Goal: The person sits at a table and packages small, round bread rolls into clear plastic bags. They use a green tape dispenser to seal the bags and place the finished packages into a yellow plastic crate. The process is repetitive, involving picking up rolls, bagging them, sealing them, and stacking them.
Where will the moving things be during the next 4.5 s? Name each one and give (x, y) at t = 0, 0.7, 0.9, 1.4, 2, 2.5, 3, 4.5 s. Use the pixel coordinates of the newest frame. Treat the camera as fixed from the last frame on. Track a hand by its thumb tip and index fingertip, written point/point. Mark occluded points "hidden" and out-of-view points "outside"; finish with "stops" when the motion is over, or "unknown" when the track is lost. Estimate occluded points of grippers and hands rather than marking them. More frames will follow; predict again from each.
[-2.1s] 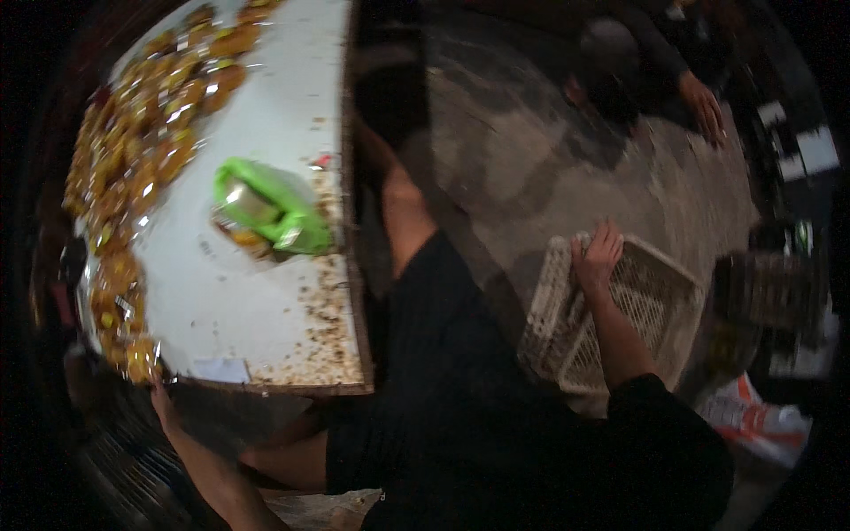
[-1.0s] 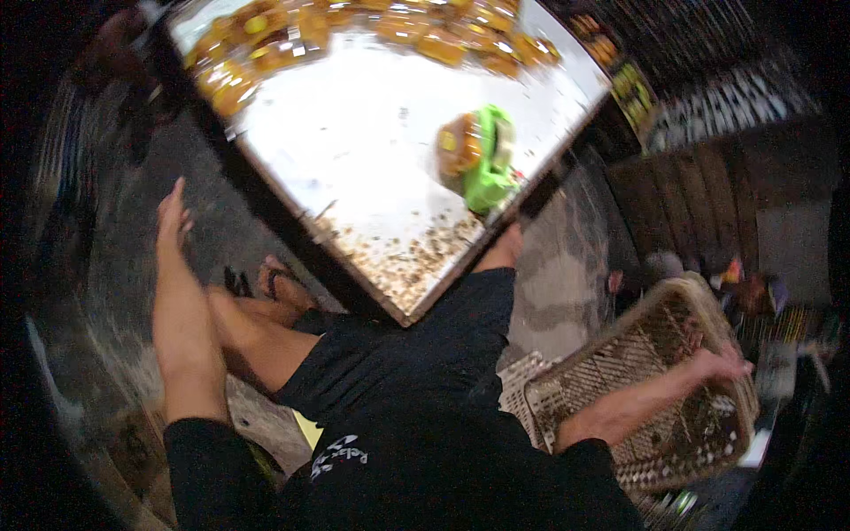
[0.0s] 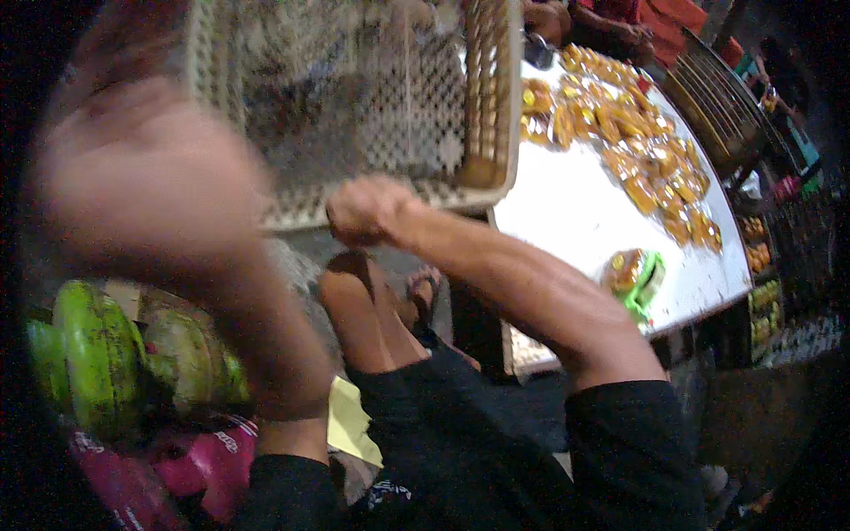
beige plastic crate: (353, 93) (329, 153) (353, 159) (367, 159) (381, 155) stops
bag of bread rolls: (487, 119) (487, 119) (487, 119) (487, 119) (487, 110) (575, 219) (571, 178) (556, 219)
left hand: (111, 56)/outside (500, 135)/(482, 121) (515, 161)/(506, 145) (475, 109)/(461, 94) (466, 129)/(450, 103) (577, 166)/(575, 188) (573, 135)/(576, 138) (564, 155)/(567, 164)
right hand: (347, 216)/(353, 210) (316, 262)/(322, 264) (344, 261)/(346, 262) (365, 251)/(368, 245) (465, 133)/(478, 122) (607, 222)/(630, 217) (621, 192)/(622, 190) (584, 190)/(607, 172)

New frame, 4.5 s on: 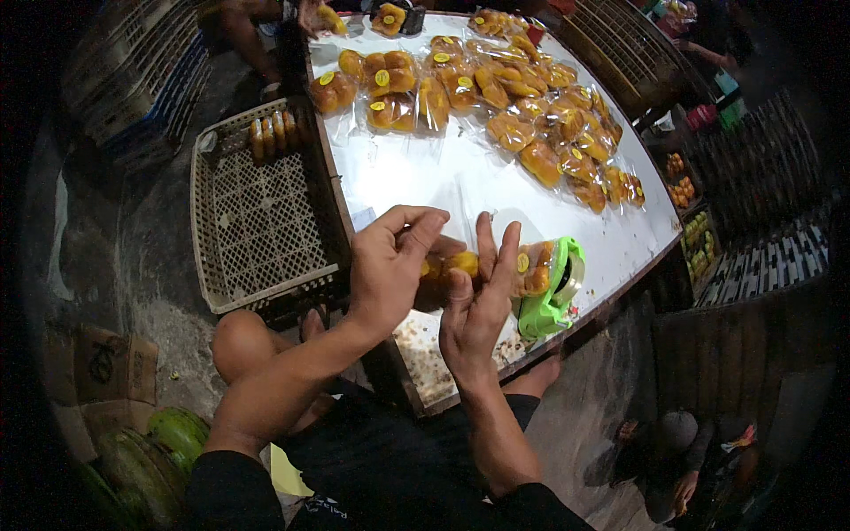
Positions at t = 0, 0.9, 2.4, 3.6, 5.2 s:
bag of bread rolls: (445, 276) (447, 285) (477, 272) (507, 269) (507, 269)
bag of bread rolls: (541, 162) (541, 162) (541, 162) (499, 132) (427, 257)
left hand: (438, 222)/(446, 223) (455, 266)/(447, 238) (473, 237)/(459, 234) (437, 161)/(423, 165) (398, 183)/(402, 198)
right hand: (465, 260)/(495, 224) (469, 269)/(476, 254) (501, 268)/(500, 271) (516, 138)/(517, 144) (489, 222)/(491, 212)

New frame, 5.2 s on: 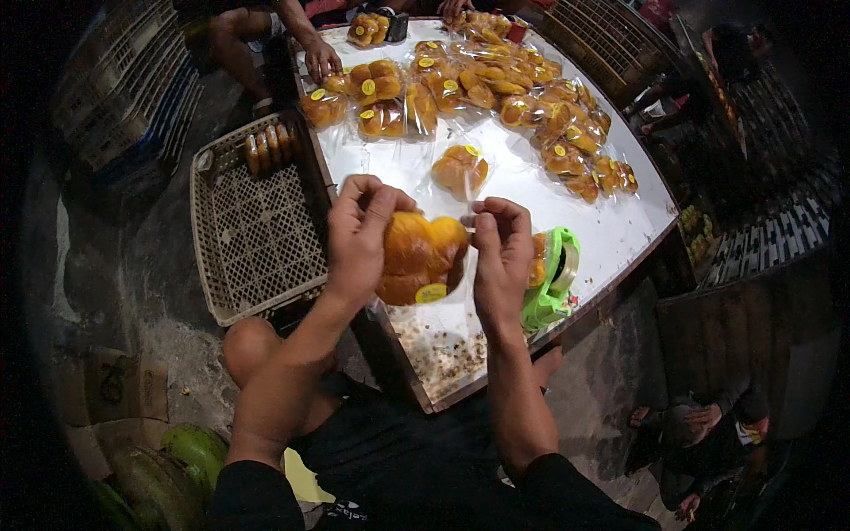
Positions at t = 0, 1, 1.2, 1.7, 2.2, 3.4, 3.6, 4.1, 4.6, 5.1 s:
bag of bread rolls: (422, 256) (419, 247) (433, 296) (456, 310) (471, 290) (420, 276) (419, 308) (437, 291) (442, 276) (472, 299)
left hand: (390, 188)/(394, 202) (392, 184)/(416, 186) (409, 203)/(419, 224) (440, 245)/(413, 223) (460, 251)/(460, 250) (435, 237)/(425, 228) (440, 246)/(429, 214) (445, 246)/(422, 201) (427, 238)/(412, 247) (453, 256)/(434, 255)
right hand: (478, 219)/(480, 210) (509, 226)/(530, 211) (515, 246)/(510, 243) (529, 253)/(518, 251) (469, 280)/(497, 246) (436, 263)/(438, 236) (451, 262)/(455, 241) (466, 276)/(462, 253) (473, 244)/(487, 243) (563, 285)/(556, 299)

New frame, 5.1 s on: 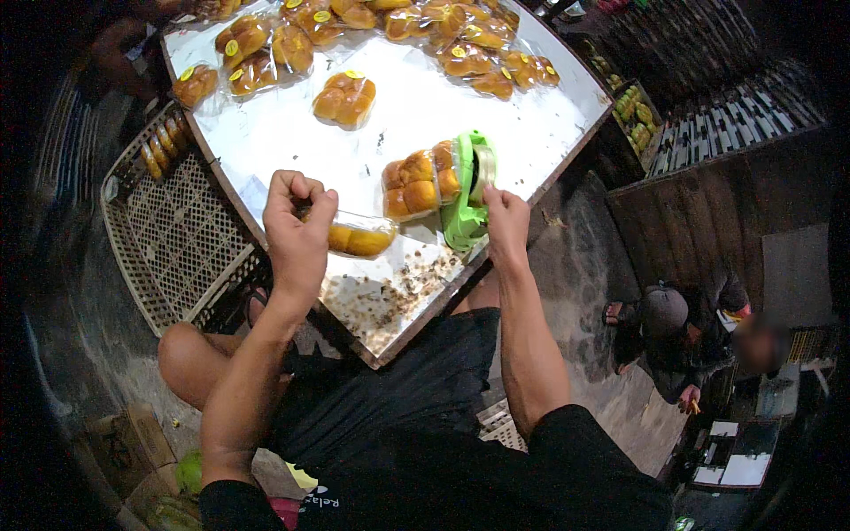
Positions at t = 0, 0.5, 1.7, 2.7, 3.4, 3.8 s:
bag of bread rolls: (356, 238) (354, 236) hidden (384, 181) stops
bag of bread rolls: (344, 100) (344, 100) (312, 88) (356, 210) (325, 246) (333, 237)
left hand: (331, 193)/(306, 200) (342, 199)/(322, 204) (245, 138)/(264, 153) (302, 196)/(287, 201) (262, 160)/(273, 188) (306, 192)/(268, 165)
right hand: (486, 191)/(483, 208) (377, 218)/(376, 225) (304, 93)/(338, 76) (419, 218)/(425, 217) (381, 154)/(377, 157) (384, 155)/(379, 161)

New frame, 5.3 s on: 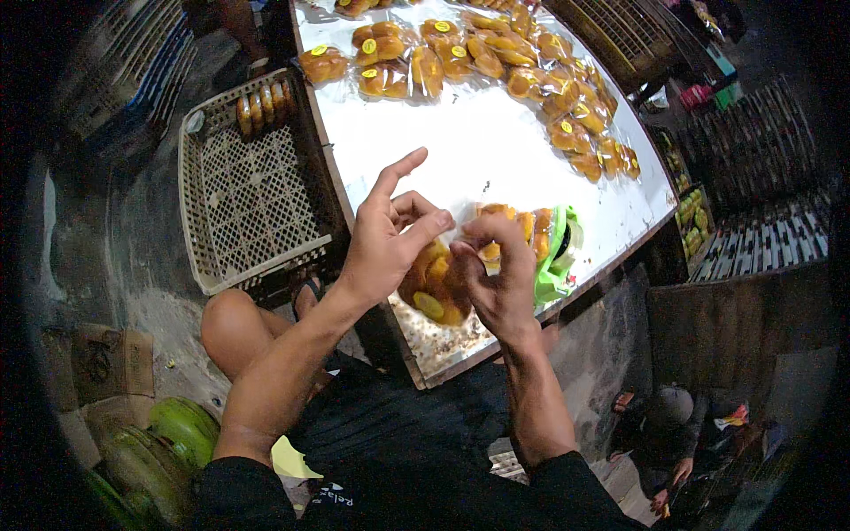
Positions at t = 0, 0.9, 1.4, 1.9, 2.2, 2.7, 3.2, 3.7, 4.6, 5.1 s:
bag of bread rolls: (436, 283) (444, 256) (435, 252) (447, 260) (448, 280) (480, 225) stops
bag of bread rolls: hidden hidden hidden (604, 201) (604, 201) (604, 201) (595, 192) (474, 215) (453, 268) (473, 278)
left hand: (445, 219)/(433, 169) (432, 215)/(411, 222) (426, 209)/(408, 214) (438, 215)/(424, 219) (449, 237)/(437, 230) (470, 243)/(457, 209) (438, 178)/(429, 162) (453, 157)/(457, 159) (426, 177)/(431, 201) (472, 228)/(449, 198)
right hand: (461, 249)/(466, 228) (513, 238)/(524, 230) (563, 259)/(556, 279) (511, 286)/(502, 293) (463, 252)/(462, 236) (603, 218)/(599, 215) (603, 186)/(615, 201) (521, 189)/(516, 185) (547, 212)/(534, 209) (532, 215)/(521, 212)

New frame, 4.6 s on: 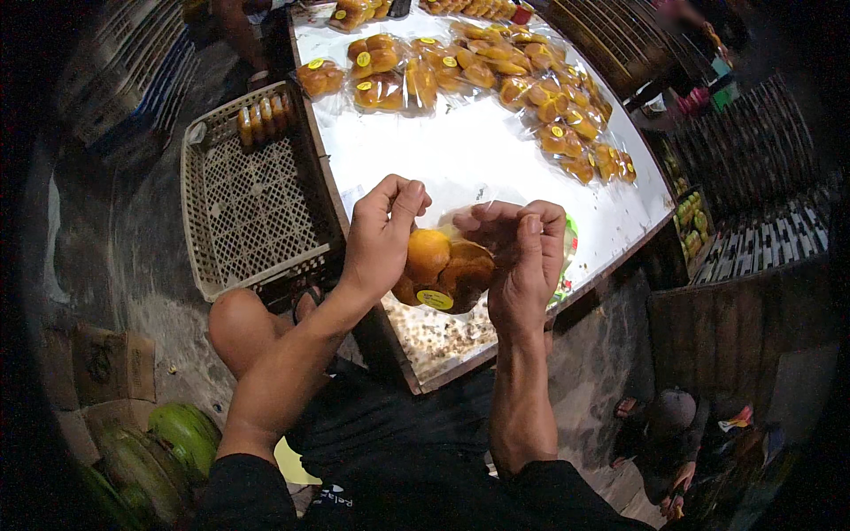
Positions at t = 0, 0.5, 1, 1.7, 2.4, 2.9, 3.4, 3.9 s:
bag of bread rolls: (444, 271) (462, 280) (441, 274) (440, 255) (442, 268) (446, 264) (433, 222) (457, 210)
left hand: (417, 184)/(424, 208) (461, 232)/(439, 204) (448, 230)/(444, 212) (429, 227)/(419, 226) (429, 207)/(430, 186) (433, 219)/(433, 202) (426, 204)/(422, 190) (404, 127)/(400, 127)
right hand: (533, 215)/(521, 212) (519, 219)/(509, 216) (450, 258)/(460, 234) (466, 236)/(479, 234) (538, 291)/(532, 304) (460, 253)/(477, 232) (509, 191)/(523, 186) (567, 132)/(595, 144)

